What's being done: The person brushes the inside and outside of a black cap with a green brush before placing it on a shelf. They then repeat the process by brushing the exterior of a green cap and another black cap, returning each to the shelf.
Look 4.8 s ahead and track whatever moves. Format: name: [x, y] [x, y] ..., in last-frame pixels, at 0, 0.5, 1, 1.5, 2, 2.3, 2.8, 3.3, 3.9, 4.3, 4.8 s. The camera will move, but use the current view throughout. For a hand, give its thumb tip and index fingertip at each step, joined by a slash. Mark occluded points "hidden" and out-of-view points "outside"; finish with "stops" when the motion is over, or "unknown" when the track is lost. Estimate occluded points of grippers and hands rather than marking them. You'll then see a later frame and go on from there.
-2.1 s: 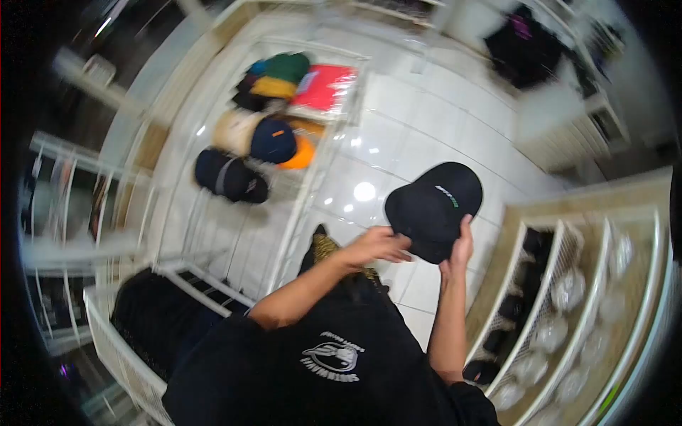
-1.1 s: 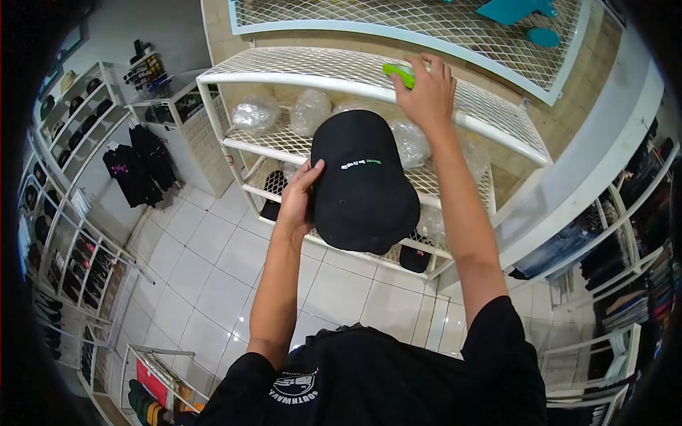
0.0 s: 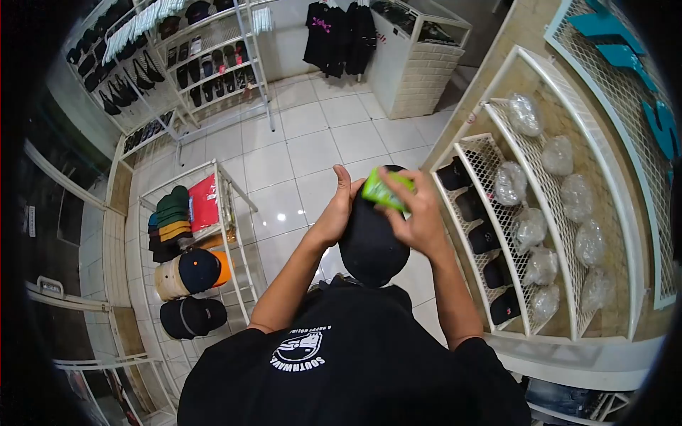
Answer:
black cap with green and white lettering: [373, 232] [337, 231] [324, 238] [331, 238] [331, 237] [330, 231] [332, 241] [333, 237] [329, 228] [331, 226] [330, 231]
green brush: [387, 190] [361, 179] [343, 190] [347, 196] [343, 207] [352, 197] [349, 196] [340, 200] [349, 193] [354, 188] [364, 177]
left hand: [333, 159]/[385, 182] [285, 175]/[343, 187] [267, 188]/[327, 193] [305, 195]/[326, 202] [307, 196]/[326, 204] [307, 197]/[321, 196] [315, 210]/[326, 212] [312, 208]/[324, 211] [309, 203]/[323, 206] stops
right hand: [382, 205]/[382, 168] [356, 195]/[353, 158] [345, 204]/[335, 169] [345, 208]/[341, 176] [345, 217]/[338, 186] [350, 205]/[354, 172] [343, 209]/[341, 176] [340, 212]/[331, 179] [348, 206]/[342, 174] [347, 201]/[350, 166] [355, 191]/[365, 155]

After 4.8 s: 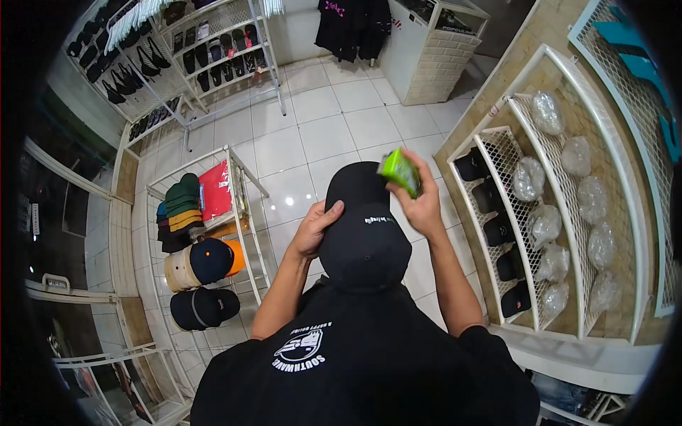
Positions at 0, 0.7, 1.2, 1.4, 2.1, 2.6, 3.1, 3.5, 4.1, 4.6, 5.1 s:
black cap with green and white lettering: [363, 228] [355, 229] [349, 230] [377, 235] [469, 294] [490, 291] [482, 286] [471, 279] [475, 277] [473, 276] [487, 274]
green brush: [401, 173] [388, 174] [378, 205] [402, 194] [502, 235] [519, 266] [521, 245] [508, 260] [502, 253] [502, 236] [517, 243]
left hand: [338, 197]/[354, 202] [331, 202]/[346, 206] [324, 197]/[341, 202] [344, 200]/[363, 205] [453, 271]/[460, 269] [478, 264]/[487, 259] [470, 260]/[477, 257] [454, 255]/[464, 250] [458, 256]/[469, 248] [456, 259]/[468, 253] [459, 265]/[458, 249]
right hand: [391, 186]/[402, 150] [381, 189]/[387, 150] [374, 219]/[371, 181] [396, 212]/[400, 171] [490, 248]/[507, 214] [508, 276]/[524, 245] [509, 258]/[526, 227] [498, 272]/[510, 240] [493, 266]/[506, 234] [494, 247]/[503, 217] [525, 241]/[513, 217]

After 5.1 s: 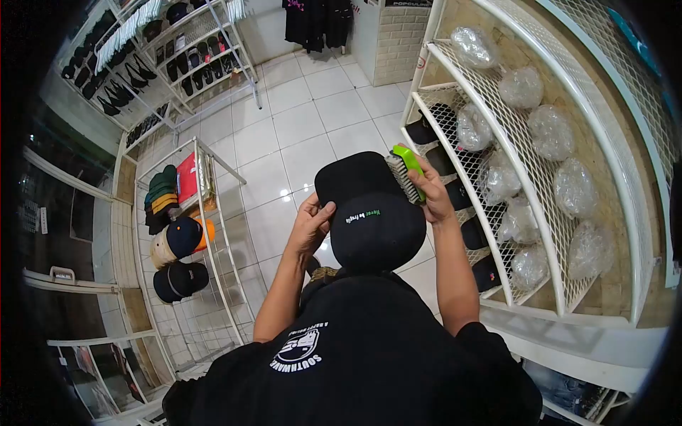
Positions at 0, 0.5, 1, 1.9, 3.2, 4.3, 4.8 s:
black cap with green and white lettering: [372, 211] [375, 226] [385, 232] [383, 231] [393, 241] [370, 228] [365, 229]
green brush: [407, 173] [378, 166] [357, 189] [379, 197] [354, 205] [385, 192] [377, 187]
left hand: [332, 199]/[336, 185] [342, 228]/[349, 202] [356, 226]/[361, 212] [356, 235]/[361, 225] [357, 230]/[361, 217] [345, 232]/[348, 222] [343, 236]/[347, 226]
right hand: [411, 167]/[400, 145] [370, 181]/[363, 145] [366, 205]/[340, 169] [385, 212]/[362, 180] [370, 218]/[341, 190] [388, 208]/[369, 178] [379, 206]/[361, 171]

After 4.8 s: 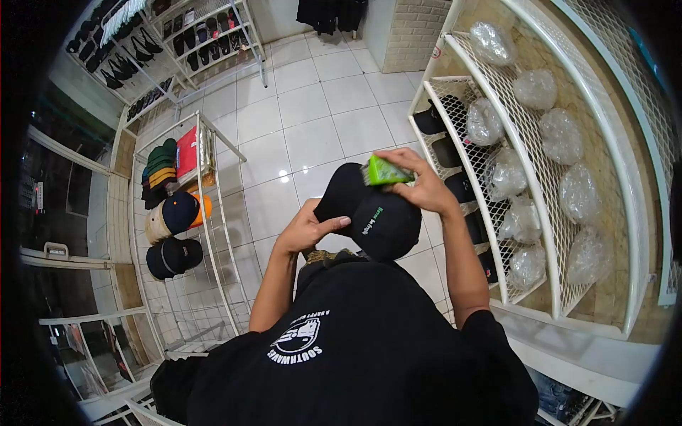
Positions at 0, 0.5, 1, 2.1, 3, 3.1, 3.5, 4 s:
black cap with green and white lettering: [372, 213] [382, 224] [384, 209] [373, 207] [364, 211] [363, 214] [357, 210] [359, 202]
green brush: [388, 170] [359, 186] [398, 159] [416, 163] [396, 173] [389, 172] [422, 165] [394, 172]
left hand: [348, 218]/[353, 208] [355, 218]/[359, 209] [361, 217]/[364, 209] [349, 218]/[353, 211] [361, 195]/[374, 180] [362, 198]/[372, 183] [343, 199]/[353, 182] [343, 172]/[359, 171]
right hand: [388, 190]/[373, 152] [367, 202]/[344, 169] [395, 176]/[385, 138] [411, 176]/[406, 142] [388, 194]/[379, 150] [379, 198]/[371, 152] [414, 178]/[414, 141] [389, 184]/[393, 146]

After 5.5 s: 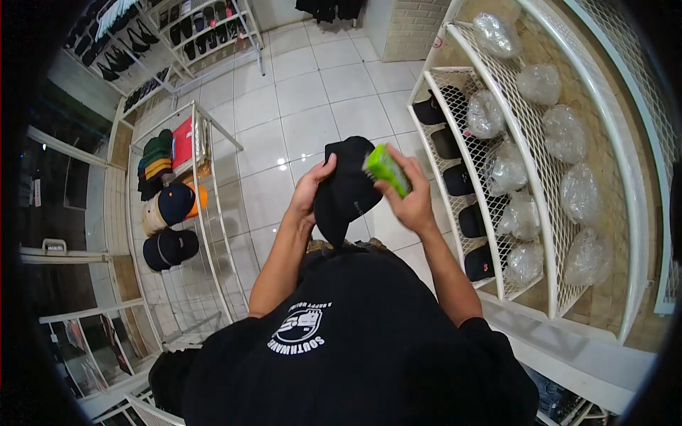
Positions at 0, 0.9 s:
green brush: [387, 170] [405, 164]
right hand: [374, 183]/[388, 144] [393, 163]/[406, 138]

